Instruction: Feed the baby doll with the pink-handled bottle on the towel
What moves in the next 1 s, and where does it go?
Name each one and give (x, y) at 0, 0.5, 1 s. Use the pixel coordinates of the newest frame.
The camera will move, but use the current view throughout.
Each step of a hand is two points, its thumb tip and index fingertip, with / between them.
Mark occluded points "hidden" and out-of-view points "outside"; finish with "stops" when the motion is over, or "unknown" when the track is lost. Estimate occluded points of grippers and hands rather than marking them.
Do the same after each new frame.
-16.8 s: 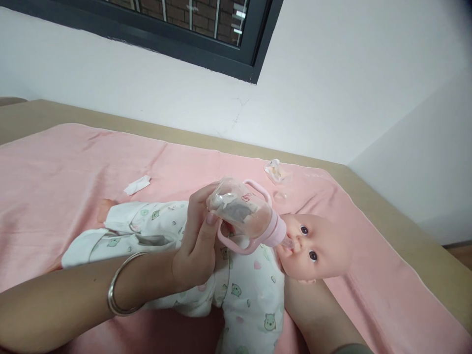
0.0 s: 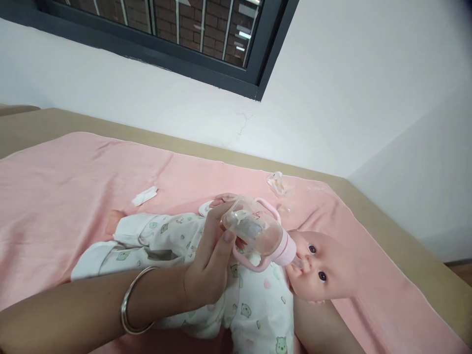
right hand: (314, 293)/(310, 305) (289, 291)/(306, 306) (309, 290)/(329, 299)

